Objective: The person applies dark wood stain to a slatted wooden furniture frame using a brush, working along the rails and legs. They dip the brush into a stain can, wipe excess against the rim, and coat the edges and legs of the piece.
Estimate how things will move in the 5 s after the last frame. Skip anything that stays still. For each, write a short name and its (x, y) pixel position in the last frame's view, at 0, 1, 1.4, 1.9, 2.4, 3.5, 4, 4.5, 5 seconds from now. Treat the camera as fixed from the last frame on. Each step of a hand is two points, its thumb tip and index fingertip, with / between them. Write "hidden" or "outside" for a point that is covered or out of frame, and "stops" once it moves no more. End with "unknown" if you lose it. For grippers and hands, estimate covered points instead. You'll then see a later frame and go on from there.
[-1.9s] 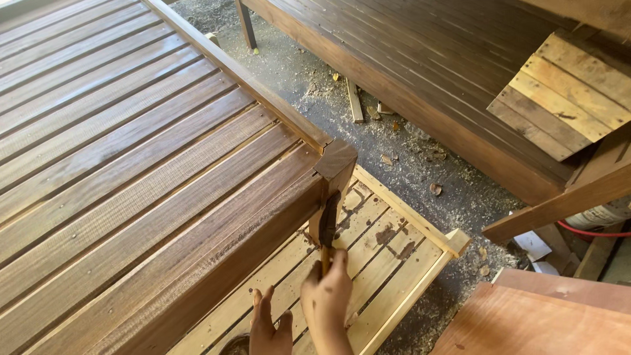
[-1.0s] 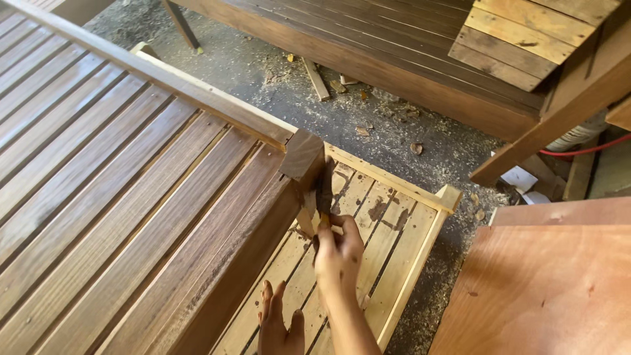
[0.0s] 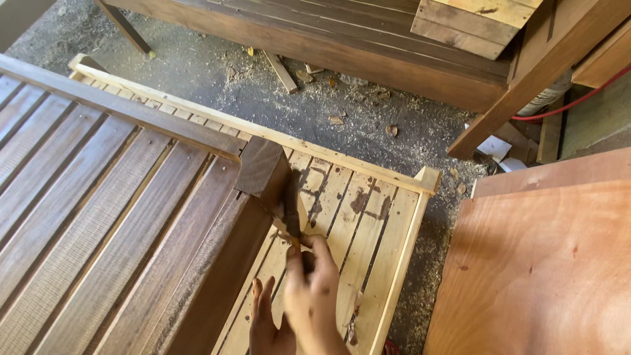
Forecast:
yellow-handled paintbrush: (293, 223) (302, 222) (293, 250) (293, 263) (319, 228) (305, 240) (313, 262) (314, 246) (323, 250)
left hand: (289, 310)/(273, 280) (264, 308)/(254, 285) (259, 311)/(250, 291) (250, 312)/(240, 298) (264, 314)/(254, 293) (287, 299)/(277, 282) (268, 308)/(259, 290) (278, 312)/(269, 294) (278, 316)/(267, 297)
right hand: (291, 255)/(292, 244) (304, 249)/(303, 250) (292, 270)/(291, 273) (294, 283)/(292, 286) (328, 239)/(327, 239) (307, 247)/(308, 255) (318, 276)/(327, 276) (323, 269)/(324, 256) (329, 262)/(332, 250)

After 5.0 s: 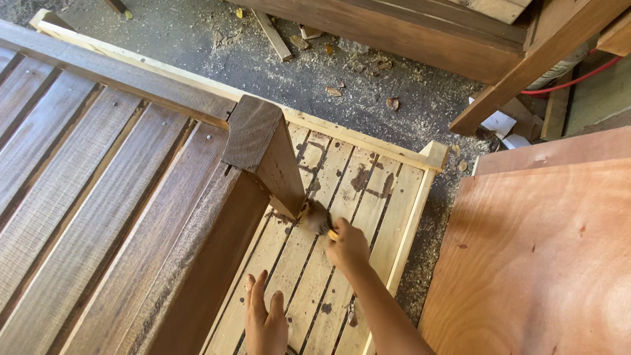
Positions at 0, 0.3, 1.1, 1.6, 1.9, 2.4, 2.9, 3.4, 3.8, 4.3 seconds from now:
yellow-handled paintbrush: (322, 225) (351, 198) (317, 210) (312, 231) (311, 235) (318, 228) (322, 200) (325, 198) (308, 215) (299, 170)
left hand: (276, 293)/(264, 273) (278, 290)/(265, 272) (289, 286)/(277, 267) (284, 277)/(272, 257) (280, 280)/(268, 261) (273, 287)/(261, 268) (274, 288)/(263, 266) (276, 296)/(263, 276) (278, 307)/(261, 288) (293, 282)/(267, 259)
right hand: (329, 238)/(332, 225) (351, 227)/(353, 219) (321, 229)/(321, 220) (317, 247)/(319, 240) (320, 250)/(322, 245) (321, 244)/(325, 238) (332, 215)/(332, 210) (333, 218)/(334, 212) (312, 219)/(311, 212) (314, 180)/(307, 172)

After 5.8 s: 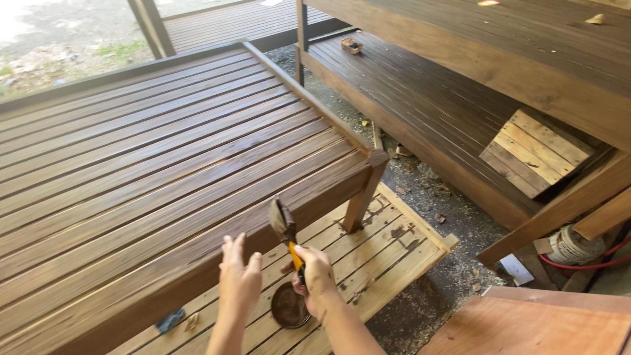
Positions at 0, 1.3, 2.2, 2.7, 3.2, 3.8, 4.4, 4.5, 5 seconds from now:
yellow-handled paintbrush: (289, 237) outside outside outside outside outside outside outside outside
left hand: (258, 254)/(242, 233) outside outside outside outside outside outside outside outside
right hand: (302, 246)/(294, 253) outside outside outside outside outside outside outside outside

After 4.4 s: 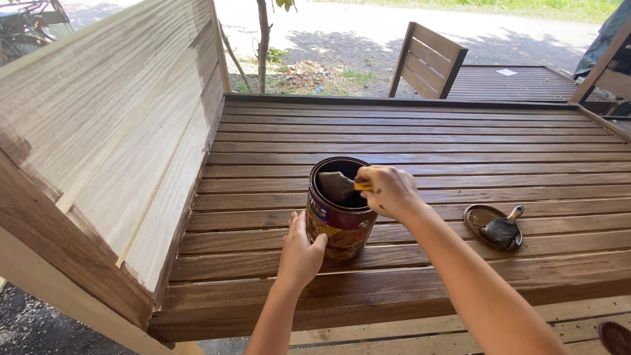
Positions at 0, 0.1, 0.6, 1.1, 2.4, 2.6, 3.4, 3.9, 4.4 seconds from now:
yellow-handled paintbrush: (348, 185) (345, 184) (349, 185) (361, 168) (392, 184) (386, 187) (529, 197) outside outside
large maroon can of wood stain: (340, 212) (340, 212) (341, 210) (341, 210) (343, 213) (342, 214) (474, 228) outside outside
left hand: (322, 236)/(302, 210) (323, 233)/(305, 204) (325, 237)/(311, 202) (319, 236)/(295, 208) (348, 238)/(311, 190) (346, 241)/(311, 185) (480, 252)/(443, 187) outside outside
right hand: (367, 192)/(362, 184) (357, 192)/(355, 180) (362, 195)/(361, 180) (372, 179)/(374, 167) (405, 199)/(407, 193) (394, 206)/(397, 199) (543, 219)/(543, 213) outside outside

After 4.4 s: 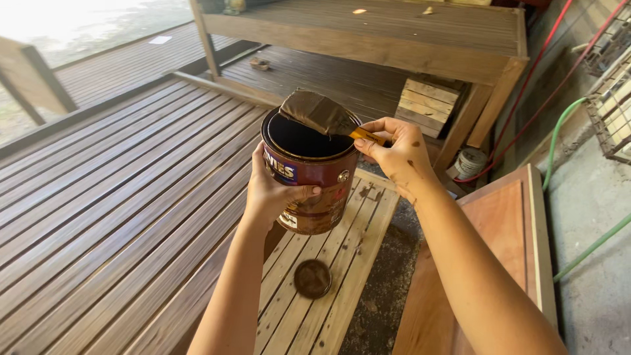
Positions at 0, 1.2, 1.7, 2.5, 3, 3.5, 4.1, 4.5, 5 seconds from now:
yellow-handled paintbrush: (340, 123) (375, 33) (345, 16) (300, 23) (243, 47) (230, 93) (234, 112) (244, 109) (254, 90)
large maroon can of wood stain: (310, 170) (359, 68) (340, 51) (312, 53) (269, 74) (259, 112) (261, 128) stops
left hand: (320, 190)/(269, 139) (372, 69)/(338, 51) (355, 53)/(322, 45) (325, 53)/(297, 50) (282, 76)/(255, 80) (272, 113)/(254, 134) (273, 127)/(258, 153) (275, 127)/(263, 152) (300, 148)/(297, 160)
right hand: (357, 141)/(358, 132) (384, 40)/(382, 36) (354, 19)/(350, 18) (309, 26)/(303, 24) (253, 49)/(245, 49) (237, 90)/(228, 94) (240, 109)/(232, 112) (247, 104)/(239, 107) (255, 85)/(248, 86)

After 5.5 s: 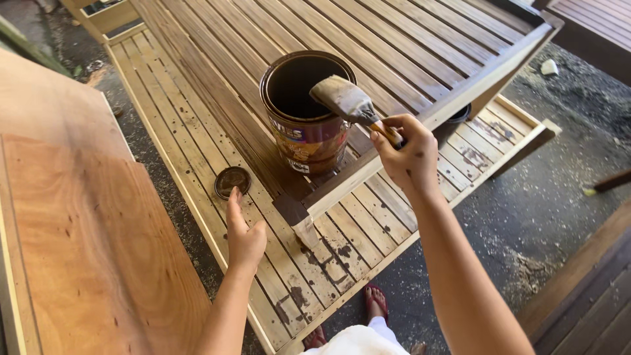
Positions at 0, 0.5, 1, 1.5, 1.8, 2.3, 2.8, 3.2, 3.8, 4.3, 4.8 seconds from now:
yellow-handled paintbrush: (363, 113) (348, 254) (339, 268) (330, 273) (325, 270) (323, 266) (320, 262) (323, 248) (341, 257) (315, 241) (328, 251)
left hand: (258, 221)/(235, 186) (262, 242)/(246, 205) (257, 273)/(241, 235) (283, 294)/(269, 267) (274, 307)/(265, 278) (285, 295)/(275, 271) (281, 291)/(271, 268) (266, 268)/(255, 248) (263, 269)/(253, 249) (260, 268)/(248, 248) (268, 251)/(265, 227)
right hand: (373, 133)/(383, 122) (353, 274)/(353, 271) (342, 279)/(339, 291) (330, 275)/(330, 288) (325, 272)/(323, 285) (322, 268)/(323, 280) (320, 266)/(321, 279) (328, 256)/(326, 266) (350, 272)/(345, 279) (317, 251)/(316, 260) (333, 270)/(329, 273)

